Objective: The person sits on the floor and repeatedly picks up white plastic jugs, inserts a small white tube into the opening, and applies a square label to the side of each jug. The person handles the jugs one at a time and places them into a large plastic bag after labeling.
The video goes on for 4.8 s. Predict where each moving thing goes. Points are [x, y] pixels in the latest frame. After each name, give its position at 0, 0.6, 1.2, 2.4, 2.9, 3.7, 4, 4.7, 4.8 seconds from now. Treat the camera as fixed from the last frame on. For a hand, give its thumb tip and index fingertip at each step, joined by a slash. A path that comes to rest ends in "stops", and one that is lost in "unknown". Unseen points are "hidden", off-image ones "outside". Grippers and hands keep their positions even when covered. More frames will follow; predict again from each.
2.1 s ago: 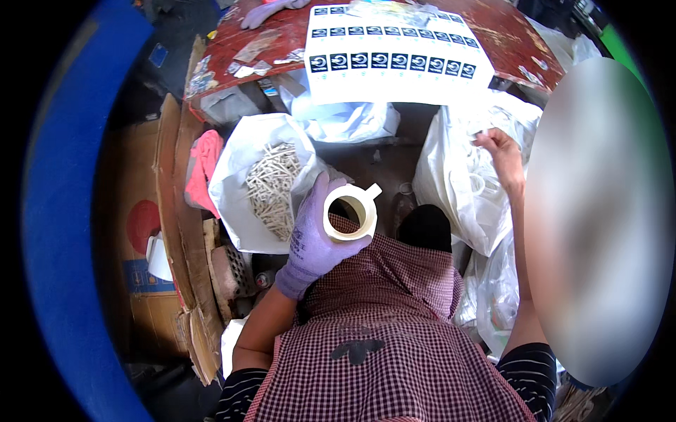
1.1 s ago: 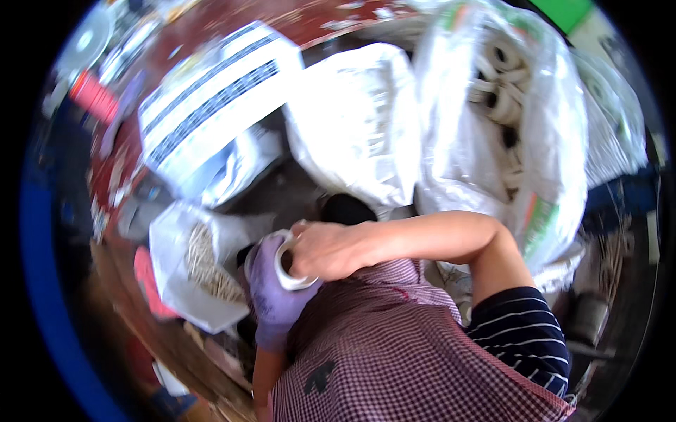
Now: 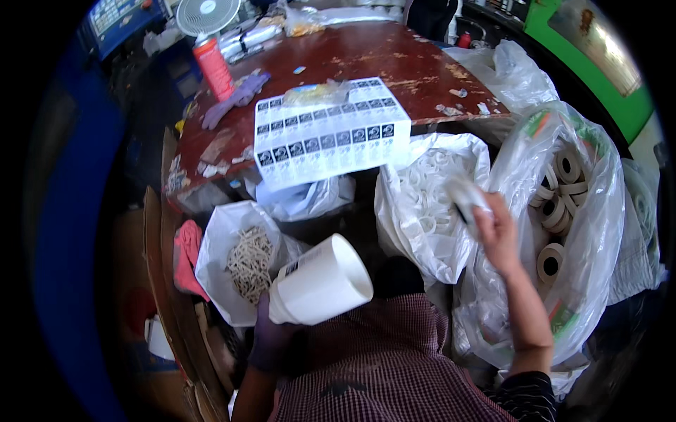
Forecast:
white plastic jug: [320, 282] [340, 267] [351, 294] [361, 255] [354, 273] [447, 64] [361, 22] stops
round white base cap: [466, 200] [391, 237] [387, 284] [410, 239] [423, 275] [439, 105] hidden hidden hidden
left hand: [312, 310]/[291, 288] [320, 301]/[296, 283] [355, 318]/[344, 273] [321, 286]/[299, 265] [307, 303]/[272, 236] [305, 277]/[306, 266] [298, 282]/[296, 270] [179, 341]/[156, 335] [180, 344]/[161, 344]
right hand: [475, 212]/[473, 192] [390, 277]/[390, 245] [381, 349]/[370, 332] [418, 220]/[394, 190] [398, 247]/[392, 213] [470, 73]/[474, 83] [404, 63]/[404, 57] [518, 142]/[517, 140] [510, 141]/[509, 140]

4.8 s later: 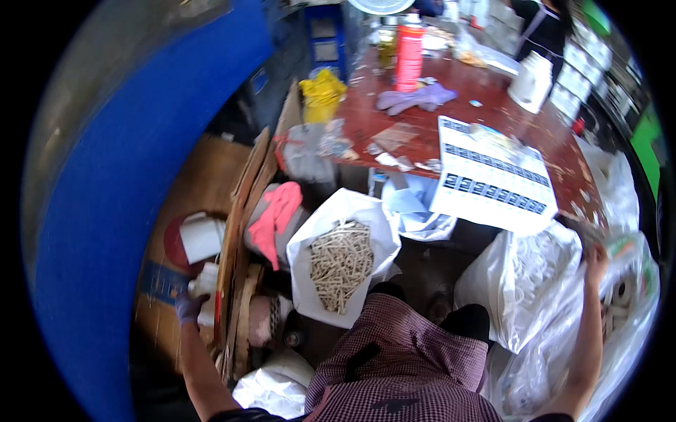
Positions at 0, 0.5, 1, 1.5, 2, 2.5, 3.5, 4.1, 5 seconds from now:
white plastic jug: [206, 290] [455, 323] [467, 367] [491, 395] [553, 397] [484, 316] [449, 324] [457, 328] [539, 342]
small white plastic stick: hidden [347, 190] [457, 302] [462, 344] [412, 376] hidden hidden hidden hidden
left hand: [208, 297]/[185, 286] [274, 284]/[268, 272] [452, 347]/[452, 295] [434, 402]/[470, 311] [408, 415]/[433, 319] [338, 269]/[293, 219] [443, 334]/[434, 293] [447, 339]/[451, 302] [430, 318]/[416, 269]
right hand: [593, 248]/[592, 246] [465, 287]/[457, 265] [479, 325]/[458, 313] [437, 390]/[445, 371] outside/[420, 401] [485, 274]/[482, 267] [439, 338]/[433, 331] [445, 342]/[441, 340] [547, 318]/[549, 311]

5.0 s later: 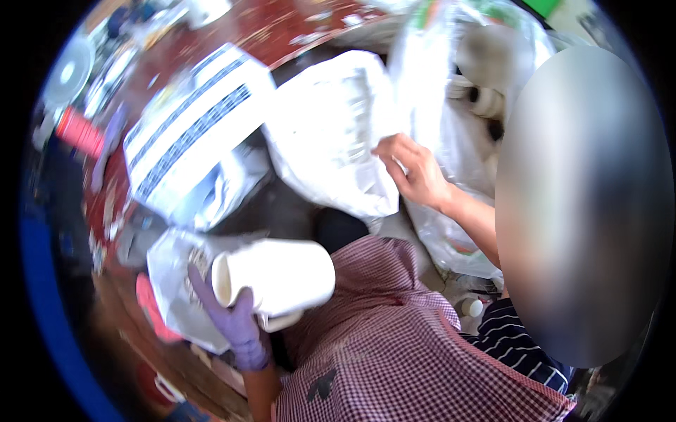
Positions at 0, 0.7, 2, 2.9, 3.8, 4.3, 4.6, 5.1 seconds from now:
white plastic jug: [275, 279] [241, 268] [275, 260] [251, 260] [266, 253] [266, 269] [269, 276] [292, 302]
round white base cap: hidden [495, 154] [298, 186] [294, 202] [301, 213] [334, 246] [327, 285] [330, 335]
left hand: [247, 287]/[201, 263] [227, 314]/[191, 295] [296, 323]/[230, 306] [222, 313]/[189, 295] [218, 294]/[224, 278] [224, 305]/[194, 269] [201, 269]/[197, 248] [249, 271]/[246, 255]
right hand: [391, 159]/[381, 153] [488, 158]/[498, 149] [291, 170]/[281, 196] [300, 172]/[278, 180] [303, 179]/[279, 164] [309, 211]/[299, 229] [285, 144]/[288, 142] [261, 83]/[259, 77]

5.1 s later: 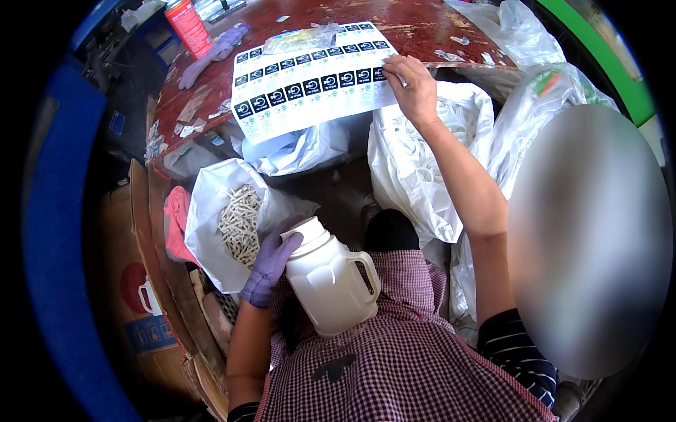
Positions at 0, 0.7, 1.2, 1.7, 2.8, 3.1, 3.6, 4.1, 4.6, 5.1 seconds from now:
white plastic jug: [327, 280] [340, 275] [341, 274] [343, 274] [344, 276] [345, 275] [344, 276] [343, 281] [345, 266] [488, 28]
round white base cap: [348, 324] [356, 323] [357, 320] [359, 321] [359, 321] [359, 322] [358, 322] [356, 325] [360, 317] [457, 71]
black and white label: [379, 78] [389, 235] [358, 289] [350, 292] [348, 295] [347, 295] [349, 296] [348, 292] [347, 288] [450, 26]
left hand: [302, 234]/[303, 219] [323, 219]/[318, 220] [331, 216]/[319, 220] [336, 216]/[316, 215] [339, 215]/[318, 217] [338, 216]/[320, 218] [341, 218]/[319, 215] [343, 223]/[326, 222] [338, 214]/[322, 211] [314, 209]/[314, 191]
right hand: [387, 73]/[388, 68] [403, 221]/[405, 216] [362, 274]/[361, 265] [352, 282]/[352, 274] [351, 283]/[350, 277] [351, 284]/[351, 277] [349, 288]/[350, 281] [342, 269]/[348, 226] [393, 230]/[398, 210] [514, 63]/[506, 64]

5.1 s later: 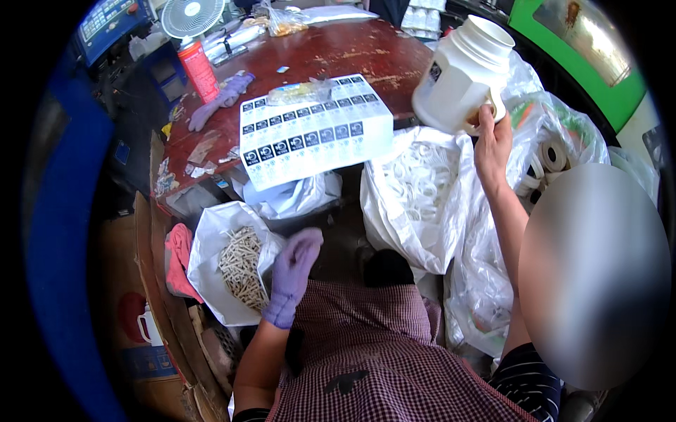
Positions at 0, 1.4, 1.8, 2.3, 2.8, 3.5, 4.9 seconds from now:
white plastic jug: [463, 78] [351, 32] stops
white plastic jug: [150, 325] [136, 317] [296, 329] [337, 336] [283, 333] [269, 277] [329, 292]
small white plastic ring: hidden hidden hidden hidden hidden [441, 186] [322, 292]
small white plastic stick: hidden [128, 273] [292, 265] [319, 287] [261, 322] hidden hidden
left hand: [314, 248]/[314, 233] [129, 340]/[118, 336] [282, 338]/[276, 315] [326, 356]/[329, 257] [304, 359]/[243, 267] [301, 288]/[242, 248] [347, 305]/[327, 271]
right hand: [487, 105]/[481, 107] [387, 182]/[379, 178] [296, 319]/[286, 306] [326, 333]/[332, 321] [291, 373]/[297, 352] [437, 183]/[443, 183] [339, 308]/[336, 308]

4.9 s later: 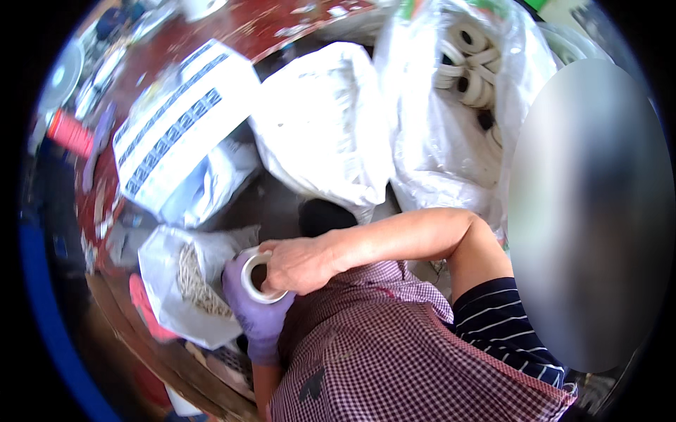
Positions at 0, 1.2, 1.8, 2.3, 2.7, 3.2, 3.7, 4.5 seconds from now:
white plastic jug: [266, 276] [256, 259] [249, 270] [263, 265] [250, 279] [245, 260] [231, 252] [227, 255]
round white base cap: hidden [462, 82] [263, 221] [297, 192] [300, 214] [241, 228] [269, 208] [291, 288]
left hand: [293, 280]/[254, 255] [245, 287]/[219, 268] [252, 299]/[233, 280] [273, 319]/[214, 297] [253, 335]/[194, 294] [222, 290]/[230, 265] [196, 301]/[181, 286] [179, 285]/[152, 246]
right hand: [288, 286]/[285, 287] [462, 94]/[467, 102] [290, 259]/[267, 227] [288, 180]/[280, 195] [268, 197]/[267, 221] [257, 272]/[234, 250] [293, 141]/[271, 141] [277, 219]/[287, 252]

